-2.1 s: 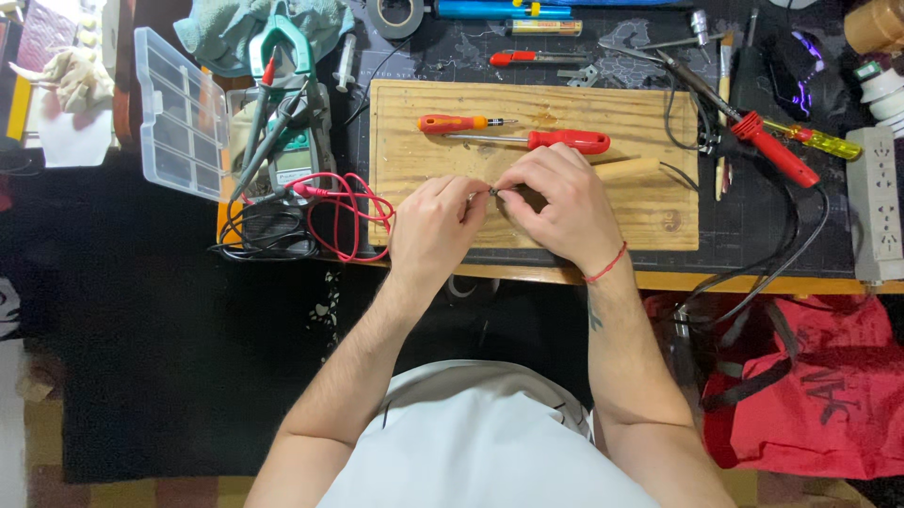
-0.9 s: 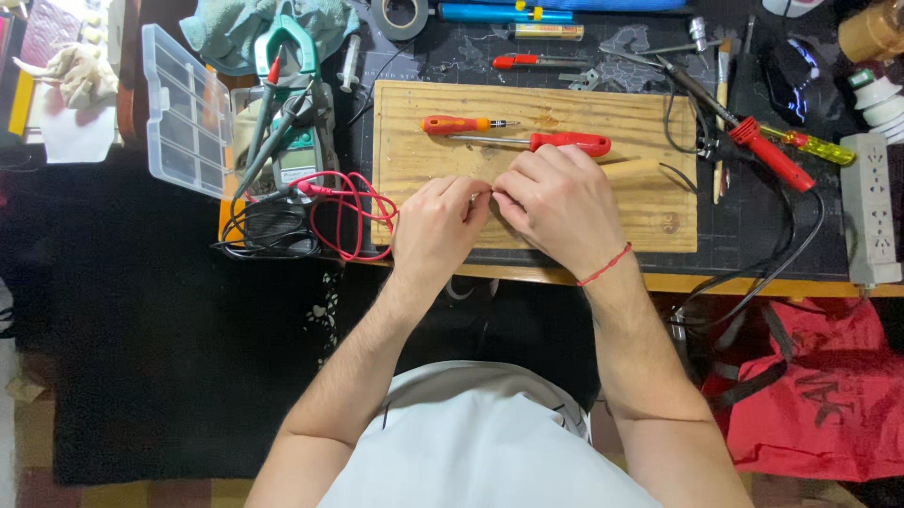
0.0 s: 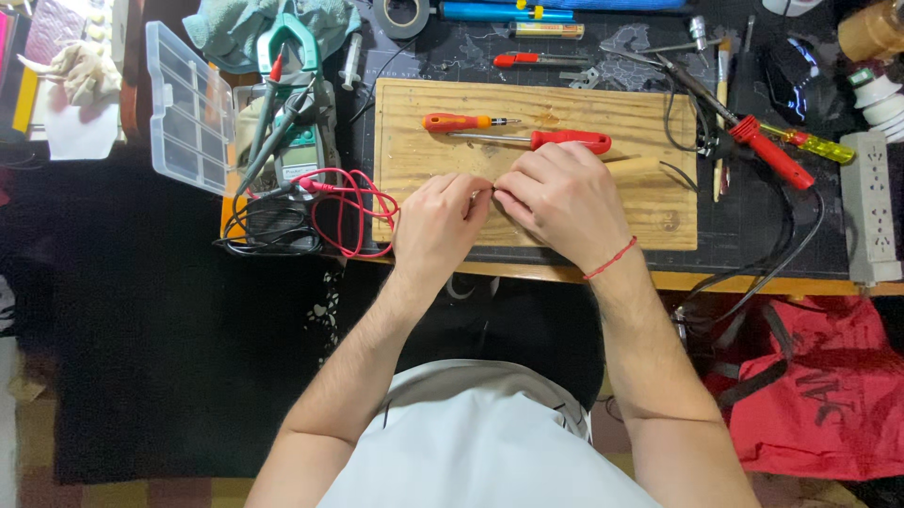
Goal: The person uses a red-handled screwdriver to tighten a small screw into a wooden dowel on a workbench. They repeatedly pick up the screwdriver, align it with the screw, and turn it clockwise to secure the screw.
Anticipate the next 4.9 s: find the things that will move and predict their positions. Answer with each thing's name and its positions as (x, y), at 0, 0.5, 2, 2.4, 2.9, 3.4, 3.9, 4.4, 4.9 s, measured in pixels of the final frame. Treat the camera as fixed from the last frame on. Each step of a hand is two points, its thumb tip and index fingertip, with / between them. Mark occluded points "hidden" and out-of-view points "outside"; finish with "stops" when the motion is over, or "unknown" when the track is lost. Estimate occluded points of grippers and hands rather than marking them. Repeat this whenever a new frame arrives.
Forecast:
red-handled screwdriver: (545, 140) (545, 140) (594, 156) (573, 168) (573, 169) (552, 173) (540, 165) (532, 176) (532, 174)
right hand: (499, 185)/(514, 191) (520, 183)/(519, 171) (595, 165)/(682, 100) (573, 180)/(640, 136) (577, 182)/(637, 140) (540, 191)/(592, 148) (526, 179)/(570, 142) (511, 199)/(553, 177) (549, 179)/(558, 168)

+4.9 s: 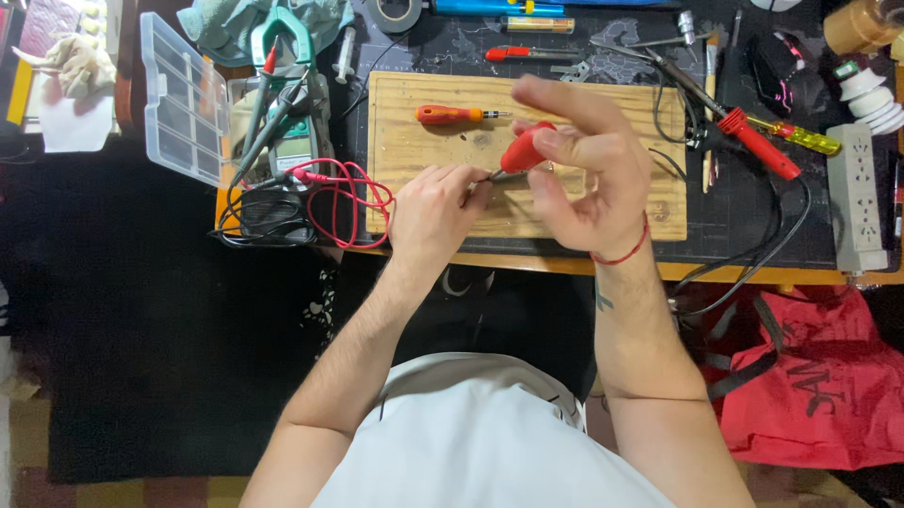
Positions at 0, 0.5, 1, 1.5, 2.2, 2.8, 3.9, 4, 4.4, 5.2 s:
red-handled screwdriver: (520, 155) (513, 149) (512, 149) (510, 158) (508, 148) (504, 154) (522, 155) (532, 148) (525, 144) (512, 134)
right hand: (537, 162)/(545, 150) (512, 160)/(533, 148) (503, 165)/(534, 148) (527, 164)/(519, 138) (488, 169)/(534, 142) (484, 178)/(523, 151) (518, 112)/(533, 164) (506, 124)/(524, 178) (487, 117)/(481, 181) (517, 59)/(478, 86)

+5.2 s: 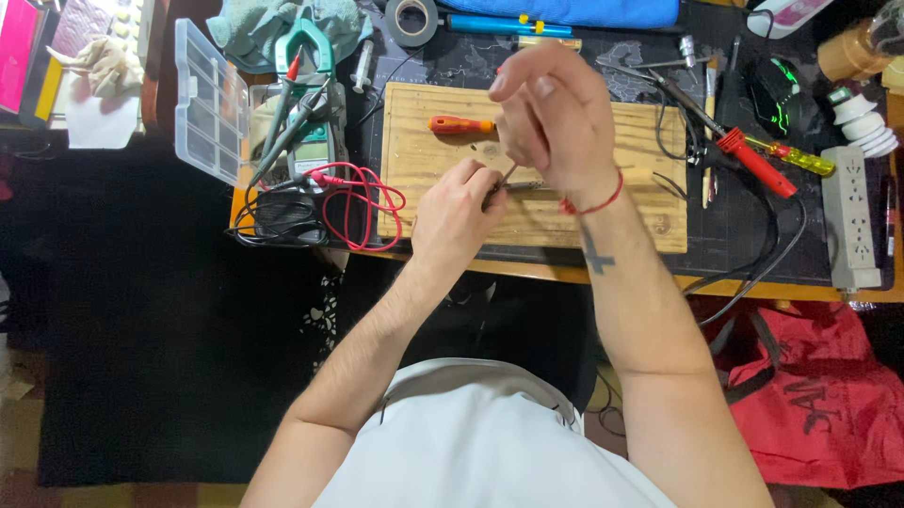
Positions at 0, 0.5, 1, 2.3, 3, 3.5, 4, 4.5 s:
red-handled screwdriver: (527, 141) (520, 151) (525, 148) (539, 158) (535, 151) (531, 147) (530, 161) (520, 161)
right hand: (534, 72)/(497, 96) (528, 98)/(496, 125) (510, 111)/(472, 129) (578, 104)/(546, 108) (514, 189)/(489, 181) (511, 150)/(518, 117) (534, 167)/(513, 147) (488, 169)/(509, 123)

